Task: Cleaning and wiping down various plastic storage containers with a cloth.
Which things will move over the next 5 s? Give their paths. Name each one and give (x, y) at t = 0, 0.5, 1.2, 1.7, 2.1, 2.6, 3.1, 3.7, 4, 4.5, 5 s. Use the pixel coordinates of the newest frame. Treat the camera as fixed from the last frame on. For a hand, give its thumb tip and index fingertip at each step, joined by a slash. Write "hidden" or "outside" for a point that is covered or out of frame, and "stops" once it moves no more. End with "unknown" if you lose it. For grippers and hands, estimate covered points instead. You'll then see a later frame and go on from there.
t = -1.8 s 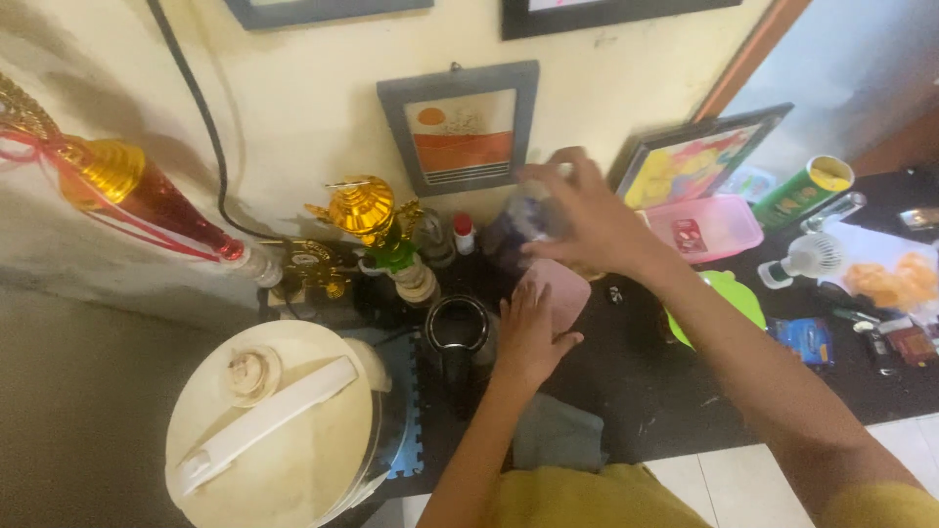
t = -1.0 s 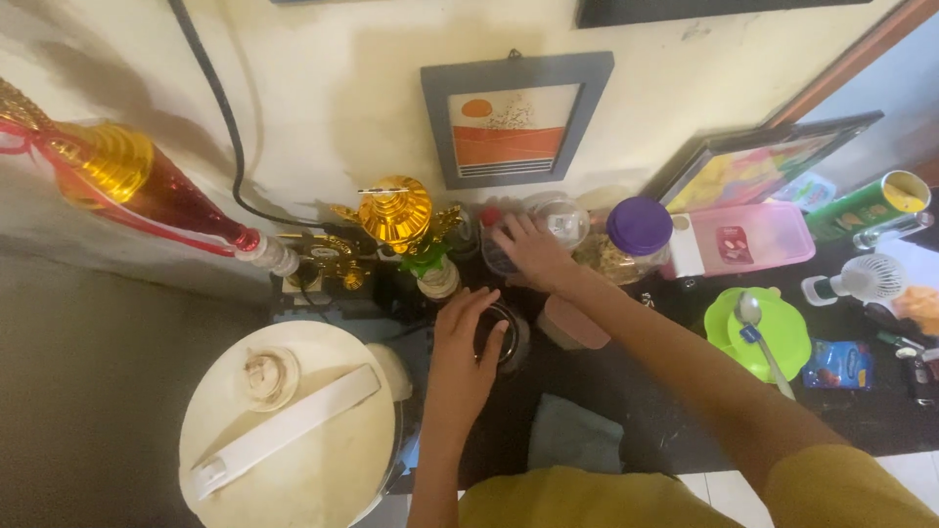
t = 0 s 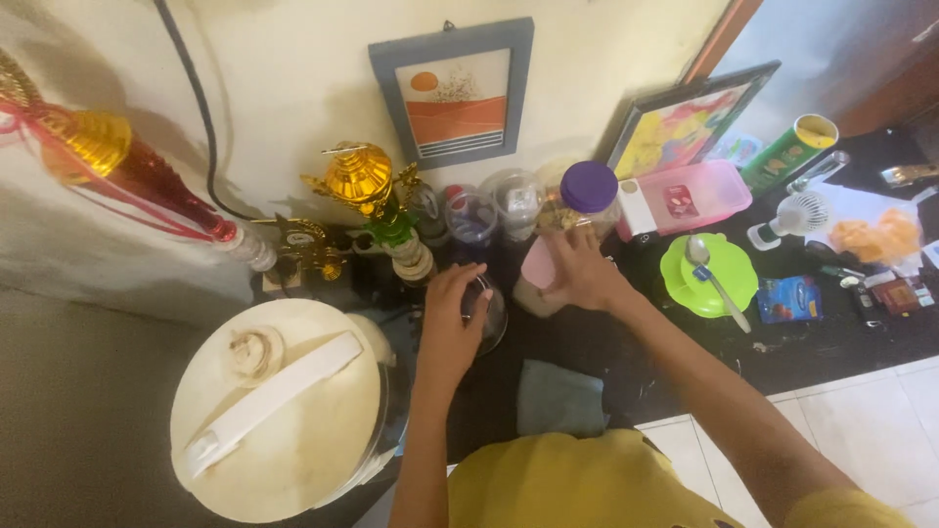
tall clear container with pink lid: (544, 279) (600, 334) (541, 333) (593, 337) (631, 315) (649, 322) (598, 272) (565, 212) (590, 258) (555, 243) (593, 269)
gray-blue cloth: (562, 400) (562, 400) (551, 404) (601, 375) (682, 301) (692, 250) (642, 259) (587, 262) (619, 221) (617, 282) (649, 231)
left hand: (488, 294)/(482, 266) (569, 339)/(548, 268) (505, 315)/(510, 266) (537, 315)/(540, 274) (573, 305)/(575, 284) (596, 309)/(577, 294) (553, 256)/(544, 243) (534, 219)/(527, 195) (568, 252)/(521, 212) (508, 251)/(520, 227) (544, 277)/(551, 242)
right hand: (543, 295)/(540, 225) (625, 298)/(589, 222) (560, 402)/(559, 353) (602, 366)/(597, 351) (704, 325)/(701, 282) (718, 283)/(714, 207) (663, 305)/(668, 223) (574, 334)/(550, 276) (615, 252)/(626, 173) (622, 301)/(618, 263) (662, 229)/(633, 226)

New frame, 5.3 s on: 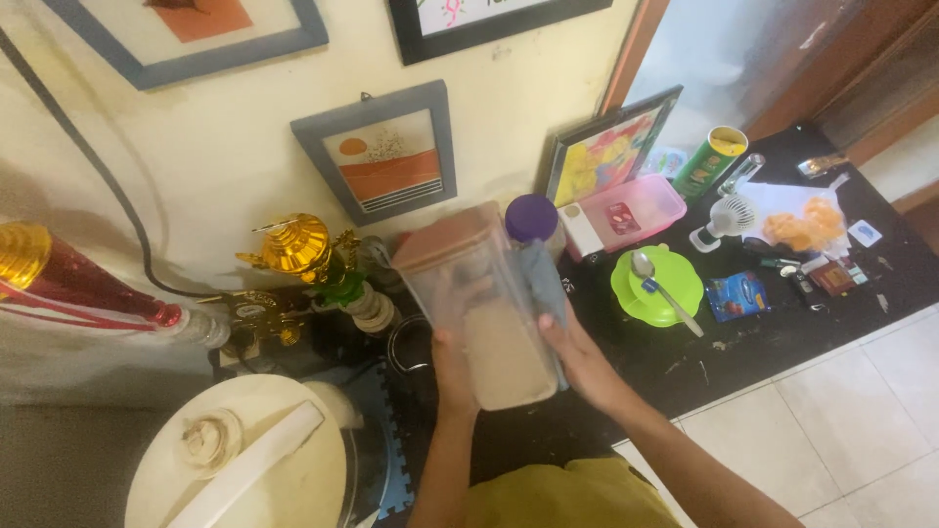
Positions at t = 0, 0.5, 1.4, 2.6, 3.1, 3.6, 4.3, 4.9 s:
tall clear container with pink lid: (480, 309) (519, 282) (518, 304) (498, 280) (547, 316) (498, 279) (552, 327) (564, 339)
gray-blue cloth: (544, 301) (587, 307) (580, 284) (555, 328) (590, 232) (569, 315) (615, 265) (633, 324)
left hand: (439, 332)/(467, 297) (490, 298)/(458, 258) (496, 315)/(504, 276) (484, 281)/(464, 251) (539, 322)/(493, 266) (477, 284)/(461, 253) (539, 338)/(514, 272) (571, 393)/(517, 323)
right hand: (549, 320)/(544, 286) (550, 369)/(595, 283) (593, 306)/(572, 291) (553, 372)/(550, 303) (604, 247)/(591, 218) (581, 342)/(566, 315) (629, 281)/(593, 263) (671, 323)/(644, 314)

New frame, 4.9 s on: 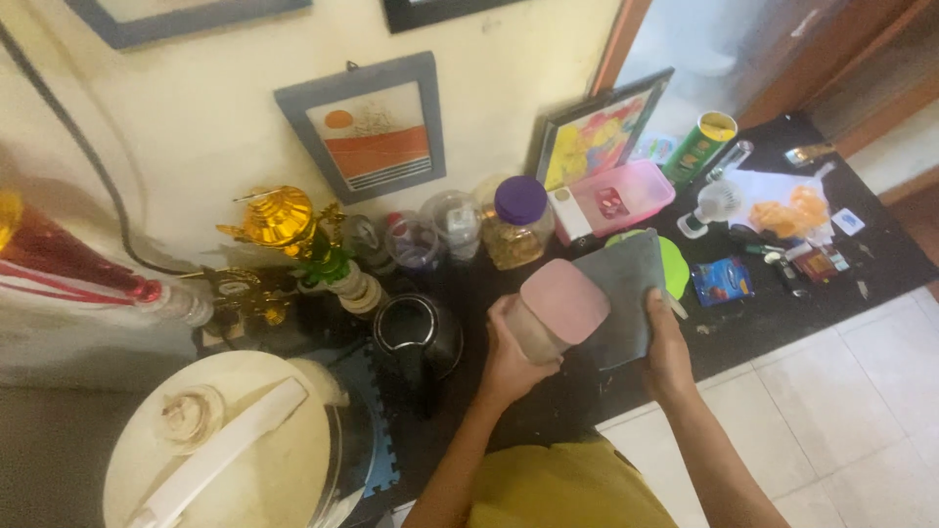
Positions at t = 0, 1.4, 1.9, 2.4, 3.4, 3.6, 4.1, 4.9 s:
tall clear container with pink lid: (555, 312) (509, 352) (493, 339) (519, 355) (532, 365) (536, 352) (531, 367) (533, 344)
gray-blue cloth: (624, 298) (530, 324) (534, 327) (517, 320) (509, 334) (534, 325) (543, 322) (551, 304)
left hand: (560, 366)/(508, 296) (543, 388)/(496, 334) (543, 369)/(506, 319) (555, 381)/(498, 326) (563, 372)/(489, 344) (570, 373)/(504, 331) stops
right hand: (662, 295)/(635, 289) (516, 312)/(519, 291) (523, 377)/(495, 344) (504, 309)/(494, 286) (514, 356)/(483, 320) (499, 316)/(495, 293) (549, 354)/(515, 327) (516, 286)/(513, 286)

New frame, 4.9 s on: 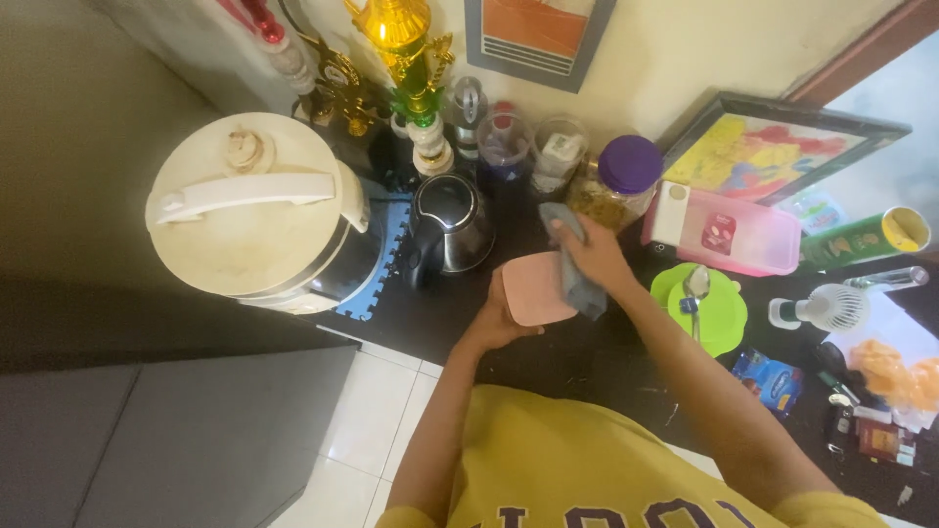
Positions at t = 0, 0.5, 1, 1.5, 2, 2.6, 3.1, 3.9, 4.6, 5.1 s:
tall clear container with pink lid: (534, 290) (509, 303) (533, 293) (519, 309) (533, 290) (530, 291) (529, 292) (525, 291) (521, 306) (532, 289)
gray-blue cloth: (572, 267) (538, 271) (555, 250) (532, 268) (557, 253) (543, 275) (549, 262) (548, 270) (540, 263) (558, 255)
left hand: (542, 332)/(514, 261) (540, 333)/(530, 276) (541, 334)/(515, 261) (535, 329)/(516, 268) (541, 330)/(515, 257) (538, 332)/(530, 275) (537, 334)/(515, 259) stops
right hand: (553, 228)/(553, 230) (496, 296)/(491, 257) (542, 211)/(553, 206) (505, 307)/(495, 260) (538, 215)/(543, 209) (493, 306)/(482, 264) (526, 225)/(533, 214) (526, 236)/(538, 216) (509, 300)/(494, 256) (538, 219)/(549, 205)

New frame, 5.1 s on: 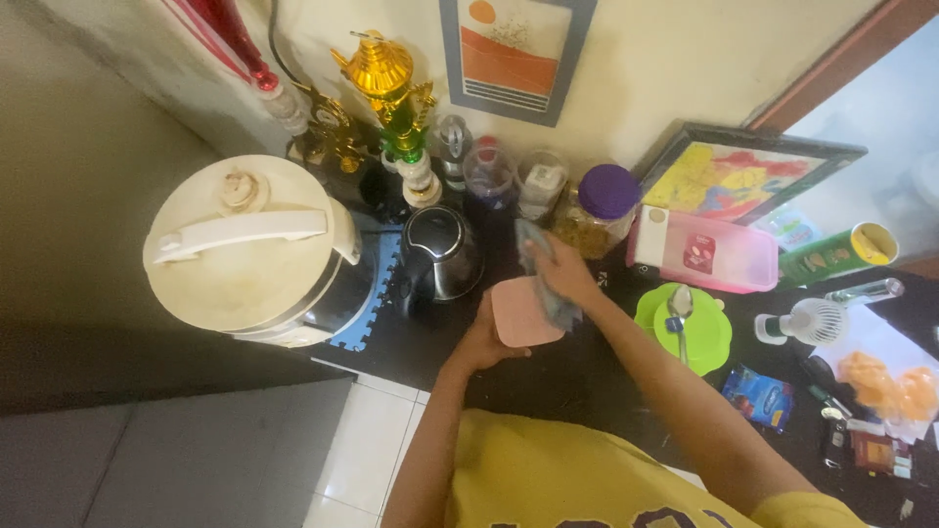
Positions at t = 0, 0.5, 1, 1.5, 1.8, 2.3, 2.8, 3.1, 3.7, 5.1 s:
tall clear container with pink lid: (522, 312) (510, 333) (524, 311) (511, 336) (517, 317) (514, 319) (510, 330) (522, 317) (537, 305) (511, 244)
gray-blue cloth: (546, 279) (526, 288) (557, 284) (529, 289) (514, 274) (535, 300) (526, 303) (544, 288) (581, 282) (548, 333)
left hand: (531, 356)/(506, 283) (532, 352)/(507, 283) (529, 354)/(508, 282) (532, 351)/(510, 287) (530, 355)/(503, 282) (530, 357)/(507, 281) (529, 359)/(500, 290) (530, 358)/(502, 285) (547, 328)/(509, 267) (467, 238)/(505, 206)
right hand: (525, 245)/(535, 231) (494, 325)/(482, 283) (530, 249)/(543, 238) (497, 330)/(482, 288) (504, 279)/(505, 253) (521, 315)/(513, 287) (488, 312)/(486, 276) (512, 245)/(523, 250) (585, 240)/(559, 247) (542, 324)/(557, 246)

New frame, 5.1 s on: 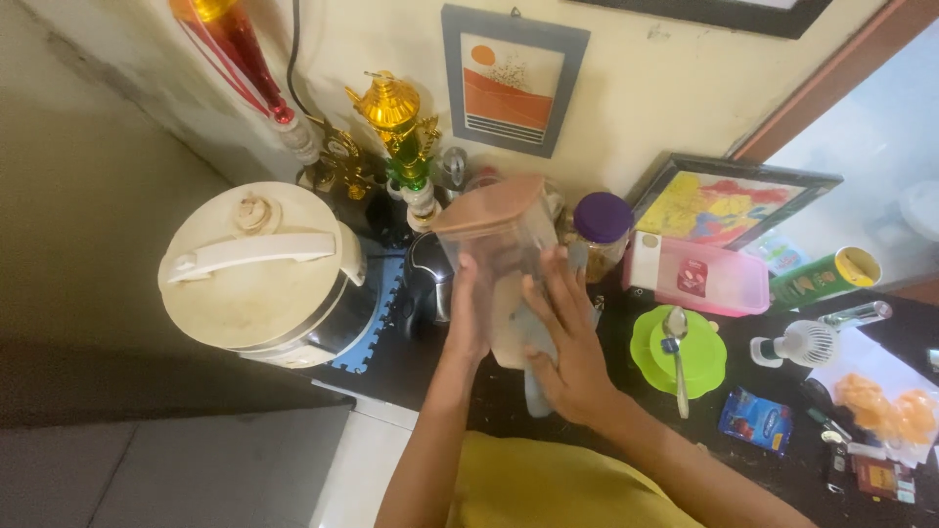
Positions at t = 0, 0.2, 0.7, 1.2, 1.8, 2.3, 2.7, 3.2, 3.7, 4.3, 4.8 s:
tall clear container with pink lid: (503, 264) (519, 280) (509, 285) (537, 296) (500, 274) (534, 297) (492, 266) (531, 306) (515, 288) (508, 261) (519, 285)
gray-blue cloth: (537, 345) (558, 317) (571, 306) (589, 287) (570, 335) (601, 264) (542, 359) (599, 287) (593, 338) (568, 325) (578, 289)
left hand: (462, 257)/(498, 229) (486, 264)/(510, 241) (462, 285)/(489, 247) (511, 282)/(510, 240) (445, 274)/(475, 236) (495, 294)/(510, 264) (456, 253)/(475, 219) (489, 294)/(513, 263) (451, 273)/(495, 236) (486, 267)/(461, 228) (473, 281)/(506, 252)
right hand: (531, 336)/(544, 264) (555, 290)/(569, 210) (591, 278)/(576, 259) (599, 250)/(620, 170) (567, 315)/(573, 256) (608, 222)/(603, 169) (537, 346)/(544, 268) (618, 246)/(593, 220) (585, 324)/(555, 321) (567, 305)/(563, 284) (581, 240)/(571, 228)

